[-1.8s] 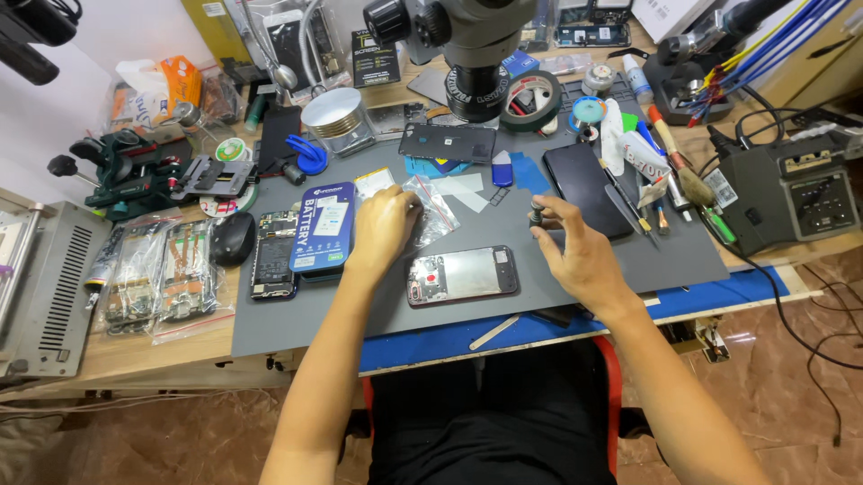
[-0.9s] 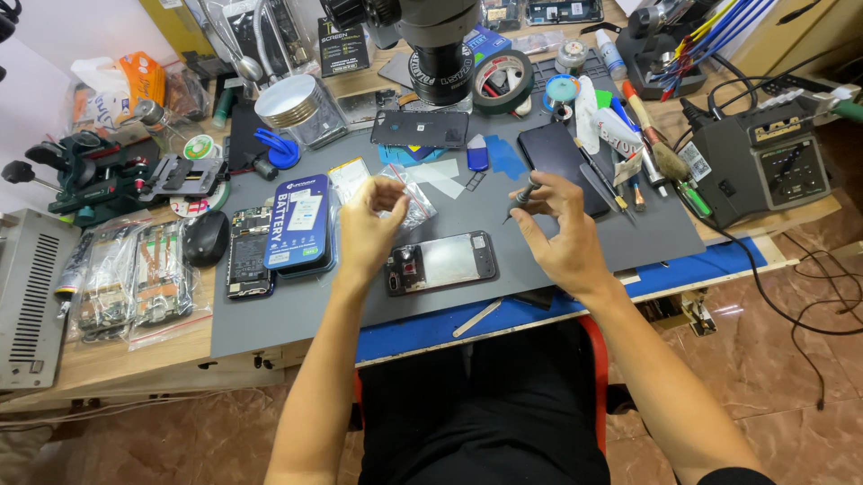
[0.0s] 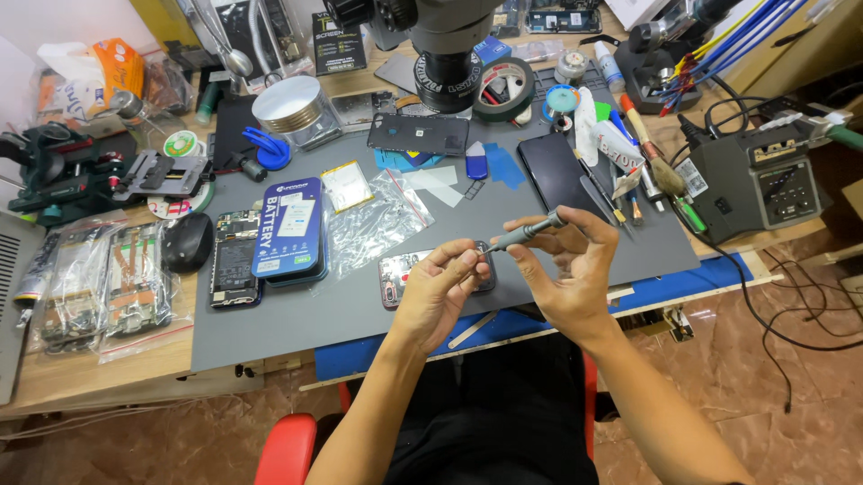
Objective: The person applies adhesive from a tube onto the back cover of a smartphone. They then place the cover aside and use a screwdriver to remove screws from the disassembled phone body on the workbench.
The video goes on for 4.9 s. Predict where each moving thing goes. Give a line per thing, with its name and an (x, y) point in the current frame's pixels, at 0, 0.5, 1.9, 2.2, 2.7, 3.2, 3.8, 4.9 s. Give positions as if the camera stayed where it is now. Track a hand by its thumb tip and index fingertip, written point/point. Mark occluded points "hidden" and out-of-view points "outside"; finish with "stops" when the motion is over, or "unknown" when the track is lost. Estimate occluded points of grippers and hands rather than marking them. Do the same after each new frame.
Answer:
gray precision screwdriver: (523, 233) (534, 238) (490, 259) (488, 261) (489, 263) (498, 266) (501, 265) (533, 227)
left hand: (471, 256)/(472, 243) (468, 259)/(468, 247) (478, 288)/(478, 240) (475, 291)/(482, 244) (462, 279)/(477, 252) (461, 289)/(482, 287) (435, 252)/(447, 240) (386, 210)/(380, 210)
right hand: (510, 250)/(565, 204) (523, 254)/(579, 213) (501, 272)/(501, 234) (499, 276)/(498, 238) (502, 268)/(490, 246) (501, 276)/(500, 254) (493, 280)/(502, 260) (530, 241)/(545, 214)

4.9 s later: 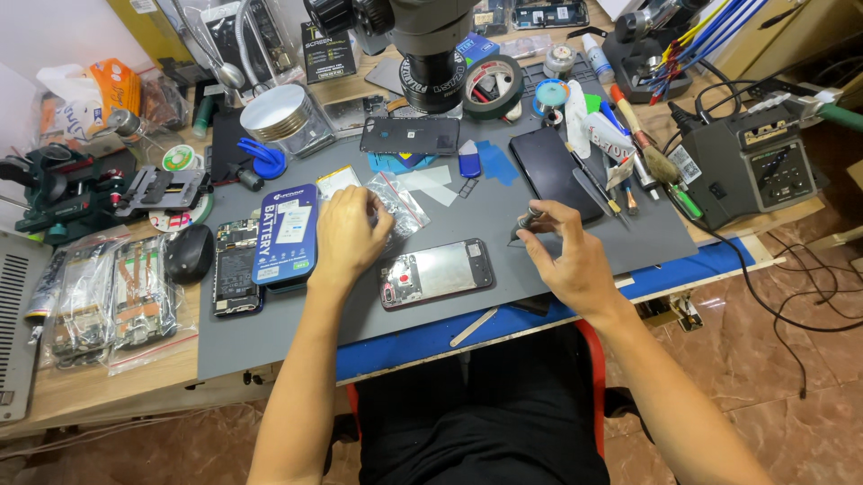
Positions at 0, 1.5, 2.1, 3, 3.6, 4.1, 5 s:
gray precision screwdriver: (525, 221) (515, 224) (481, 247) (486, 243) (482, 252) (481, 251) (501, 213)
left hand: (380, 211)/(374, 212) (468, 246)/(475, 246) (469, 273)/(476, 269) (456, 273)/(460, 267) (459, 287)/(461, 280) (463, 291)/(466, 277) (376, 206)/(373, 201)
right hand: (523, 234)/(536, 207) (512, 239)/(555, 196) (492, 259)/(487, 229) (493, 258)/(491, 226) (487, 255)/(481, 234) (486, 260)/(481, 236) (506, 229)/(512, 188)

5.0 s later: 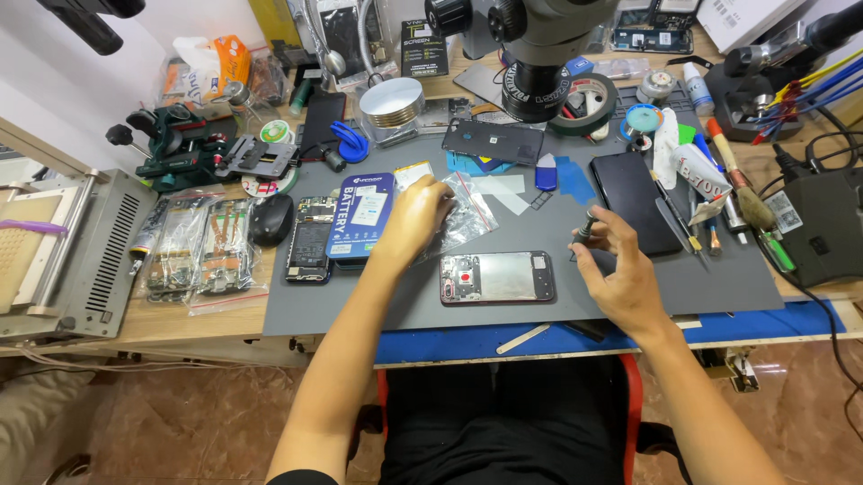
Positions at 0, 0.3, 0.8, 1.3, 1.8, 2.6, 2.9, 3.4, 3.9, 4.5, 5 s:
gray precision screwdriver: (584, 232) (587, 231) (588, 231) (588, 231) (562, 209) (461, 225) (482, 221) (444, 259) (443, 262) (441, 260) (442, 253)
left hand: (450, 204)/(448, 200) (449, 202)/(446, 199) (448, 206)/(447, 202) (452, 210)/(449, 205) (439, 232)/(435, 223) (432, 252)/(433, 244) (426, 245)/(428, 239) (430, 247)/(427, 239) (427, 240)/(433, 242) (425, 239)/(435, 243) (418, 241)/(426, 246)
right hand: (584, 248)/(601, 209) (582, 247)/(601, 207) (584, 247)/(602, 208) (584, 247)/(603, 208) (552, 223)/(596, 179) (457, 241)/(495, 199) (473, 233)/(492, 192) (430, 261)/(429, 253) (431, 245)/(432, 245) stops

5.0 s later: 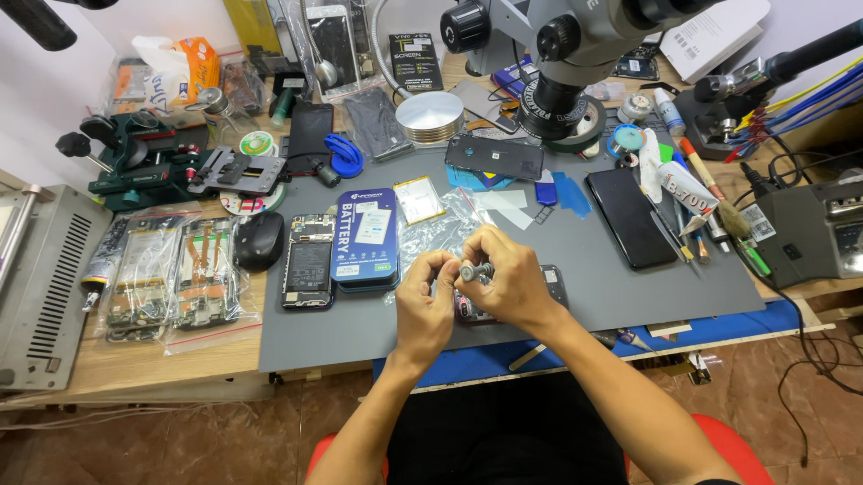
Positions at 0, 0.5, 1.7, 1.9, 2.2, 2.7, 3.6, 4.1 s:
gray precision screwdriver: (475, 271) (489, 255) (480, 244) (475, 247) (476, 251) (492, 254) (467, 265) (465, 260)
right hand: (458, 264)/(467, 265) (462, 255)/(456, 251) (453, 262)/(460, 264) (454, 262)/(459, 264) (462, 256)/(466, 261) (466, 244)/(465, 246) (446, 260)/(458, 259) (443, 259)/(462, 256)

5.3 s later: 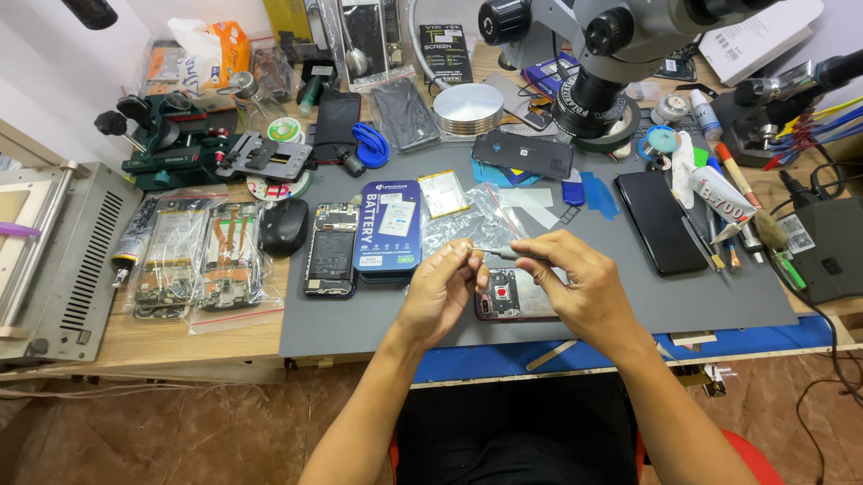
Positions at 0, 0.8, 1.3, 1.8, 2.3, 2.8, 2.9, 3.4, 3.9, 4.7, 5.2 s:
gray precision screwdriver: (514, 252) (522, 263) (513, 260) (491, 262) stops
left hand: (462, 246)/(472, 250) (461, 248)/(470, 249) (489, 275)/(488, 271) (468, 285)/(480, 279) (474, 289)/(479, 276) (473, 288)/(478, 272) (472, 288)/(476, 272) (472, 287)/(476, 269) (474, 289)/(478, 270) (480, 275)/(475, 277) (472, 273)/(471, 273)
right hand: (521, 256)/(510, 244) (509, 263)/(510, 255) (517, 261)/(514, 249) (497, 266)/(498, 253) (494, 266)/(493, 255) (495, 267)/(494, 254) (496, 266)/(496, 254) (496, 269)/(492, 256) (494, 268)/(496, 251) (499, 272)/(512, 266) (482, 275)/(485, 255)

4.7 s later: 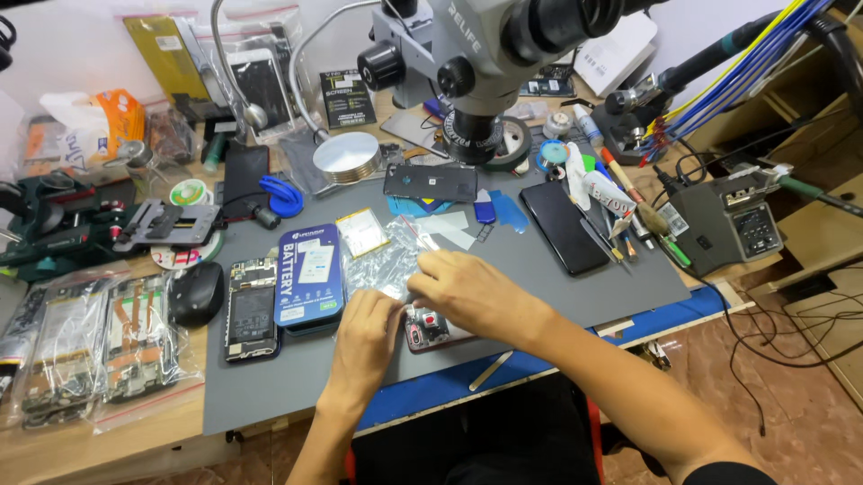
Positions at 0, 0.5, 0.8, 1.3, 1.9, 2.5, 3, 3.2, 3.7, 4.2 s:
gray precision screwdriver: (403, 295) (399, 297) (403, 264) (400, 278) (424, 259) (418, 267) (403, 271) (399, 274) (403, 285) (403, 285)
left hand: (403, 308)/(398, 311) (397, 307)/(395, 307) (399, 300)/(399, 300) (403, 299)/(398, 300) (396, 301)/(390, 292) (396, 299)/(396, 297) (396, 302)/(395, 298) (400, 304)/(394, 295) (367, 302)/(380, 281) (368, 303)/(381, 281)
right hand: (418, 302)/(428, 294) (397, 309)/(396, 290) (403, 288)/(407, 238) (406, 287)/(401, 251) (426, 264)/(446, 226) (422, 277)/(437, 239) (409, 289)/(411, 246) (407, 289)/(408, 248) (412, 296)/(408, 260) (410, 296)/(406, 258)

